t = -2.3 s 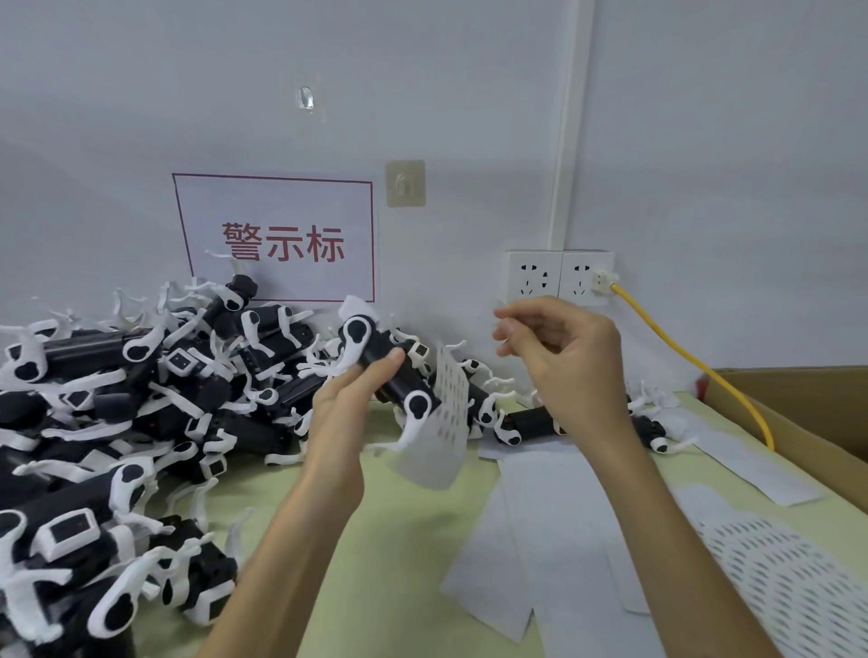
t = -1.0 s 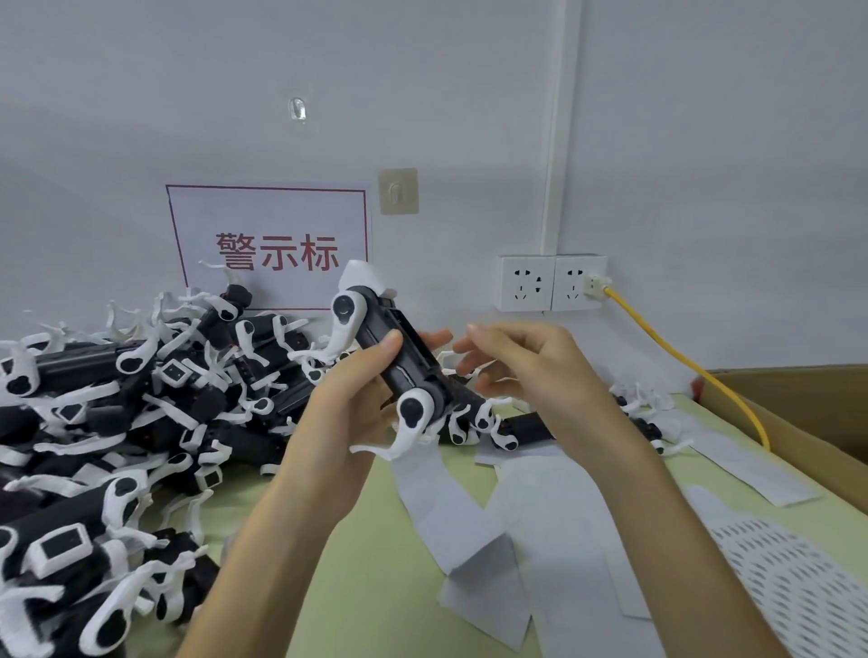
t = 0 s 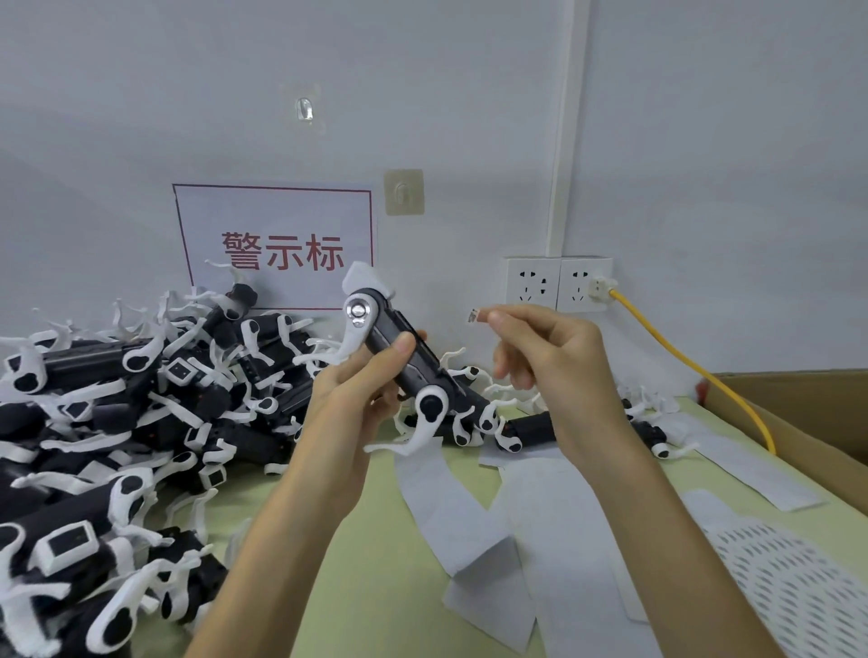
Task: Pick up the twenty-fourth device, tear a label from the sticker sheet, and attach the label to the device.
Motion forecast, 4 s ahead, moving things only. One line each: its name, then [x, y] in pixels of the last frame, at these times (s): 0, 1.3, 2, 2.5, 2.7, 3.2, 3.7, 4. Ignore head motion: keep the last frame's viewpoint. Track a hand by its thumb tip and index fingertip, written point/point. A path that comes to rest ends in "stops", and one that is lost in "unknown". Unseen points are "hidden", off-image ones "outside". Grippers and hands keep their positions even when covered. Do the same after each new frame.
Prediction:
black and white robot dog toy: [399, 353] [355, 319] [344, 323] [335, 331] [322, 335] [300, 326] [374, 325] [392, 337]
small white printed label: [473, 316] [384, 323] [374, 327] [366, 337] [355, 341] [326, 324] [372, 346] [397, 359]
left hand: [407, 339]/[429, 352] [383, 327]/[392, 358] [381, 331]/[341, 367] [367, 340]/[339, 368] [345, 343]/[351, 368] [323, 321]/[321, 328] [381, 334]/[400, 345] [359, 328]/[405, 327]
right hand: [492, 314]/[476, 318] [413, 374]/[376, 330] [402, 384]/[364, 338] [398, 389]/[358, 349] [397, 387]/[349, 353] [444, 360]/[403, 321] [496, 319]/[471, 304] [437, 334]/[420, 316]

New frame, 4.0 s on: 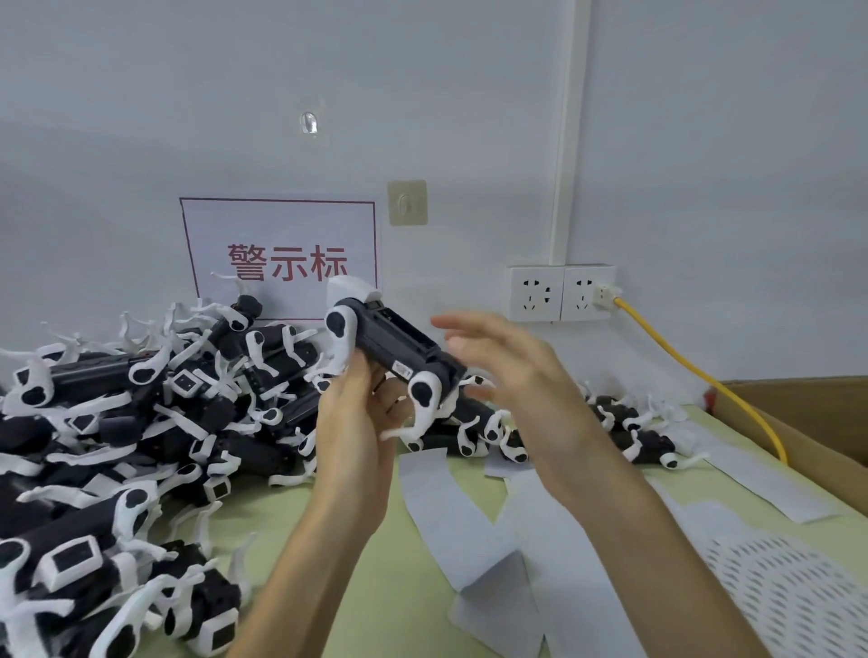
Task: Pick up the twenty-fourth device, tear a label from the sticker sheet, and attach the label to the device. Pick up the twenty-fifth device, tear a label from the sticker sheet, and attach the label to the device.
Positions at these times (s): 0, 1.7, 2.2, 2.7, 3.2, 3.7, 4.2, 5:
black and white robot dog toy: [396, 347] hidden hidden outside outside outside outside hidden
black and white robot dog toy: [255, 454] [255, 454] [255, 454] [258, 464] [260, 469] [259, 468] [255, 467] [358, 460]

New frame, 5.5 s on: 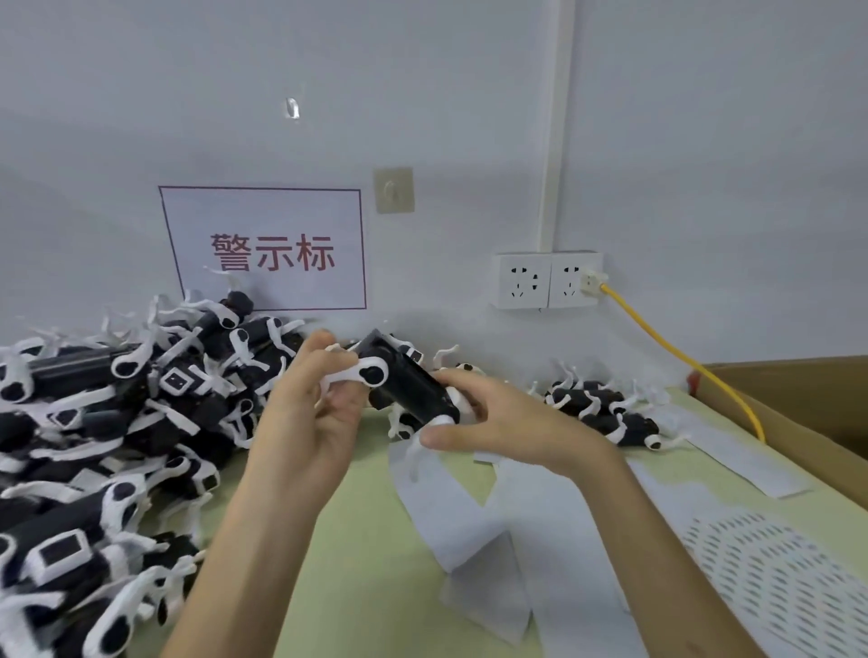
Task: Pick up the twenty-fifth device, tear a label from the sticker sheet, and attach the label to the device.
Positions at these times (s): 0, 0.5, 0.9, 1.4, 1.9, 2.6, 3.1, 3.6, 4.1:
black and white robot dog toy: [407, 381] [451, 405] [457, 380] [438, 330] [440, 365] [380, 362] [358, 393] [408, 392] [425, 400]
white sticker sheet strip: [438, 505] [438, 505] [438, 505] [438, 505] [438, 505] [438, 505] [451, 436] [466, 423] [464, 427]
left hand: [359, 359]/[335, 337] [386, 336]/[429, 368] [433, 356]/[478, 360] [417, 355]/[435, 343] [448, 358]/[462, 359] [376, 332]/[400, 347] [359, 329]/[409, 368] [409, 363]/[427, 365] [432, 383]/[446, 384]
right hand: [416, 436]/[408, 379] [501, 409]/[449, 368] [482, 350]/[449, 307] [442, 369]/[445, 324] [465, 348]/[465, 353] [486, 535]/[456, 492] [478, 373]/[464, 365] [460, 356]/[457, 348] [453, 362]/[459, 350]

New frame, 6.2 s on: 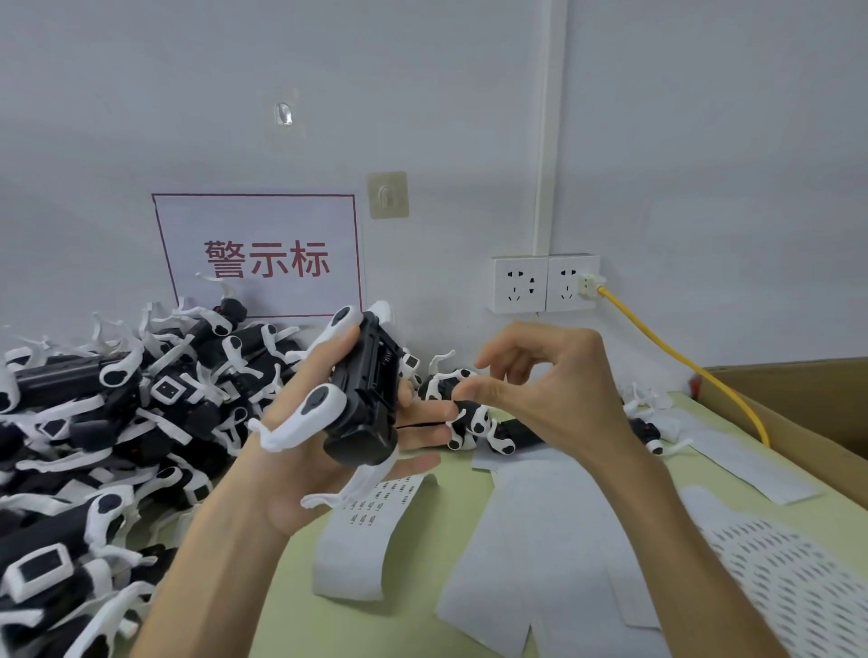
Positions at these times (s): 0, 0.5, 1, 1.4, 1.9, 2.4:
black and white robot dog toy: hidden hidden [354, 367] [371, 377] [380, 378] [296, 306]
small white printed label: hidden hidden hidden [445, 348] [445, 342] [394, 273]
right hand: [450, 385]/[479, 370] [451, 382]/[480, 371] [451, 326]/[447, 355] [442, 345]/[443, 355] [441, 345]/[453, 353] [438, 335]/[388, 282]

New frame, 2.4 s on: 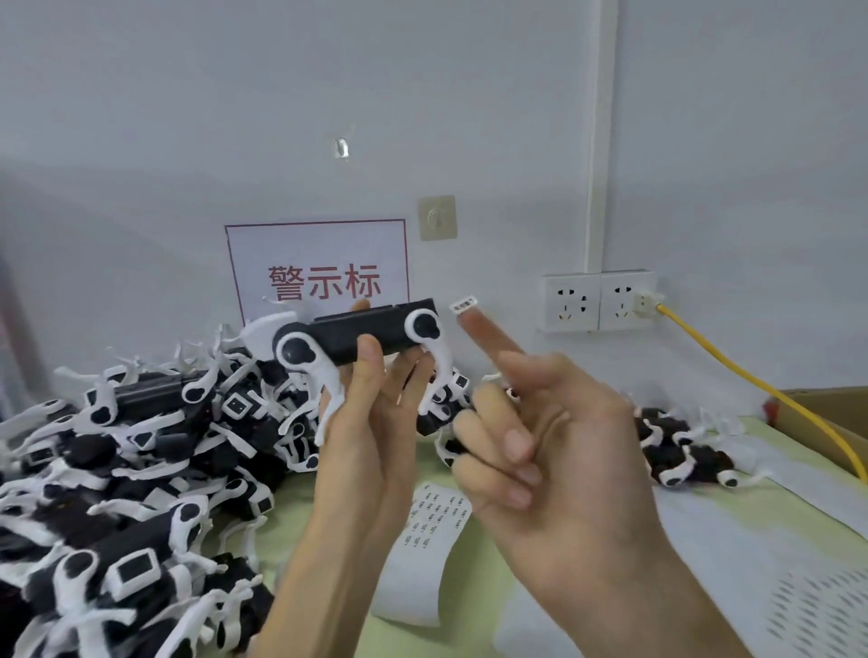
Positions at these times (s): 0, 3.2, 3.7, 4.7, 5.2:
black and white robot dog toy: [364, 332] [339, 353] [399, 356] [454, 368] [795, 274]
small white printed label: [464, 304] [364, 356] [400, 360] [472, 366] hidden
left hand: [389, 333]/[398, 318] [314, 368]/[321, 388] [417, 351]/[428, 367] [450, 370]/[477, 376] [464, 401]/[468, 381]
right hand: [507, 364]/[457, 312] [420, 416]/[375, 376] [555, 351]/[530, 328] [490, 366]/[480, 374] [841, 301]/[813, 296]

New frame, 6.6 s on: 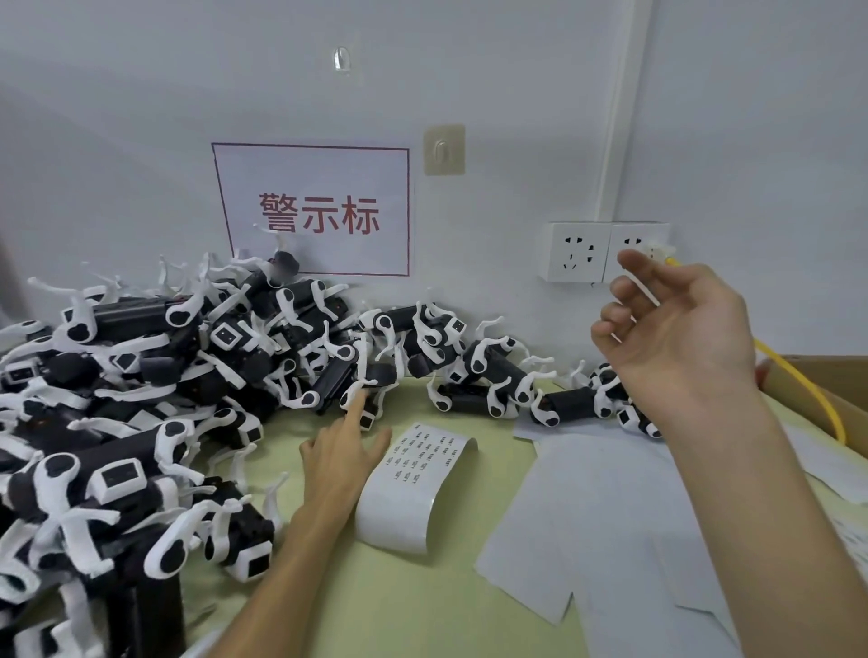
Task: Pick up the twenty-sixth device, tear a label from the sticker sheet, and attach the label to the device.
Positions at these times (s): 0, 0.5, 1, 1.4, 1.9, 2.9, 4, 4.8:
black and white robot dog toy: [374, 380] [376, 379] [374, 345] [423, 330] [461, 277] [461, 279] [426, 312] [390, 284]
black and white robot dog toy: [331, 379] [331, 379] [425, 431] [433, 431] stops
white sticker sheet strip: [410, 484] [410, 484] [410, 484] [410, 484] [410, 484] [410, 484] [544, 539] [478, 301]
left hand: [380, 422]/[360, 387] [381, 411]/[370, 384] [340, 278]/[356, 325] [372, 291]/[389, 301] [435, 276]/[469, 283] [464, 248]/[472, 289] [417, 270]/[423, 261] [360, 249]/[436, 263]
right hand: [647, 269]/[616, 258] [645, 267]/[616, 258] [584, 265]/[553, 274] [449, 354]/[449, 301] [525, 299]/[506, 271] [506, 291]/[494, 287] [561, 488]/[557, 473] [526, 316]/[516, 315]

